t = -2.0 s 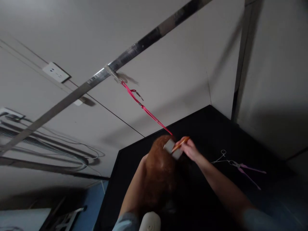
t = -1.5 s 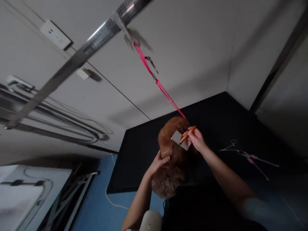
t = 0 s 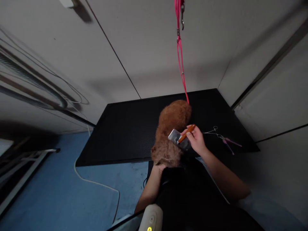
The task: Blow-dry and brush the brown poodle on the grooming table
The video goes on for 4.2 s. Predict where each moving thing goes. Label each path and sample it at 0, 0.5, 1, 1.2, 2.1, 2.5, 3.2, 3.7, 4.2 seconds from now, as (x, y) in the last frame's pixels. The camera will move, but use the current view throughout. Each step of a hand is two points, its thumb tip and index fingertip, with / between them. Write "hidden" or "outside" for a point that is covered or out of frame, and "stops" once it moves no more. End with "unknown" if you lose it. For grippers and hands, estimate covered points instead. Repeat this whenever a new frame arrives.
slicker brush with orange wooden handle: (180, 139) (172, 151) (175, 155) (177, 161) (185, 119) (180, 135) (166, 112) (172, 118) (178, 108)
brown poodle: (171, 130) (172, 131) (173, 132) (175, 130) (170, 126) (174, 118) (174, 111) (174, 106) (171, 112)
left hand: (164, 145)/(171, 144) (168, 160)/(169, 155) (172, 156)/(174, 156) (173, 154)/(175, 154) (167, 132)/(167, 128) (166, 121)/(160, 113) (166, 89)/(162, 96) (184, 84)/(178, 90) (185, 86)/(178, 93)
right hand: (185, 137)/(185, 133) (178, 149)/(175, 143) (175, 143)/(175, 138) (177, 148)/(175, 143) (191, 118)/(195, 115) (180, 146)/(175, 148) (163, 124)/(159, 123) (167, 121)/(164, 121) (167, 124)/(163, 122)

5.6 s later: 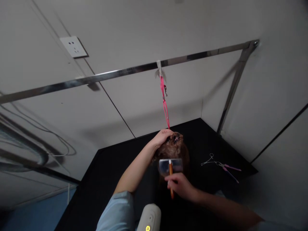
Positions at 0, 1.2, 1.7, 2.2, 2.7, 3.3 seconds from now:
slicker brush with orange wooden handle: (171, 169) (167, 167) (165, 153) (164, 164) (158, 145) (157, 177)
left hand: (174, 133)/(171, 137) (156, 135)/(157, 140) (148, 138)/(149, 142) (140, 140)/(141, 141) (140, 140)/(139, 144) (141, 151)/(140, 154)
right hand: (166, 178)/(163, 179) (165, 173)/(160, 174) (167, 173)/(162, 171) (166, 168)/(160, 171) (165, 163)/(158, 164) (158, 187)/(155, 192)

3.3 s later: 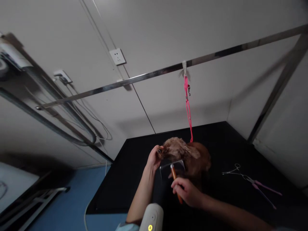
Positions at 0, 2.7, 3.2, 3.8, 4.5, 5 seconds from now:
slicker brush with orange wooden handle: (173, 171) (186, 195) (198, 183) (196, 177) (198, 175) (187, 184)
brown poodle: (189, 158) hidden (189, 159) (189, 166) stops
right hand: (174, 181)/(171, 184) (188, 220)/(183, 219) (200, 173)/(203, 174) (203, 164)/(205, 166) (202, 178)/(203, 178) (196, 183)/(197, 183)

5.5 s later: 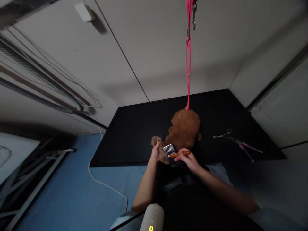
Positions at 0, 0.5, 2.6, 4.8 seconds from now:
slicker brush with orange wooden handle: (172, 155) (167, 157) (170, 156) (171, 165)
brown poodle: (182, 132) (183, 133) (186, 133) (187, 135)
right hand: (183, 149)/(183, 151) (174, 165)/(174, 166) (173, 164)/(173, 166) (168, 171)/(170, 172)

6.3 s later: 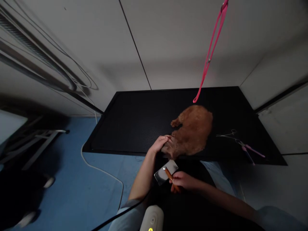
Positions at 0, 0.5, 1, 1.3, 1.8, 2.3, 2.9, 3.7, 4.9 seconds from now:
slicker brush with orange wooden handle: (167, 173) (176, 156) (170, 160) (170, 162) (177, 161) (178, 157) (180, 149) (190, 146) (212, 153)
left hand: (169, 137)/(172, 143) (172, 137)/(174, 138) (175, 135)/(171, 139) (175, 136)/(173, 139) (173, 138)/(173, 137) (169, 153)/(167, 153) (175, 163)/(170, 167) (183, 146)/(181, 145) (206, 165)/(194, 146)
right hand: (169, 175)/(170, 175) (171, 169)/(173, 170) (171, 166)/(171, 167) (172, 167)/(172, 169) (174, 167)/(174, 169) (186, 172)/(183, 164) (185, 134)/(186, 134) (200, 136)/(202, 136) (221, 142)/(222, 138)

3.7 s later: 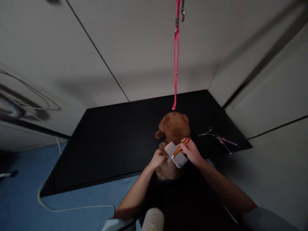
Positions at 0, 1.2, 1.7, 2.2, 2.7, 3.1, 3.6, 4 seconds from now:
slicker brush with orange wooden handle: (176, 153) (197, 155) (208, 166) (224, 163) (208, 157) (217, 159) (248, 162) (211, 158)
brown poodle: (173, 138) (179, 138) (184, 139) (187, 137) (184, 138) (186, 138) (192, 141) (194, 139)
left hand: (170, 155)/(169, 154) (195, 168)/(181, 152) (199, 173)/(196, 167) (216, 154)/(211, 155) (216, 144)/(213, 145) (219, 144)/(210, 144) (218, 144)/(208, 147) (217, 144)/(210, 147)
right hand: (184, 142)/(186, 140) (202, 142)/(203, 139) (223, 162)/(224, 157) (229, 173)/(230, 170) (214, 165)/(214, 162) (222, 162)/(222, 158) (243, 171)/(241, 170) (207, 172)/(199, 168)

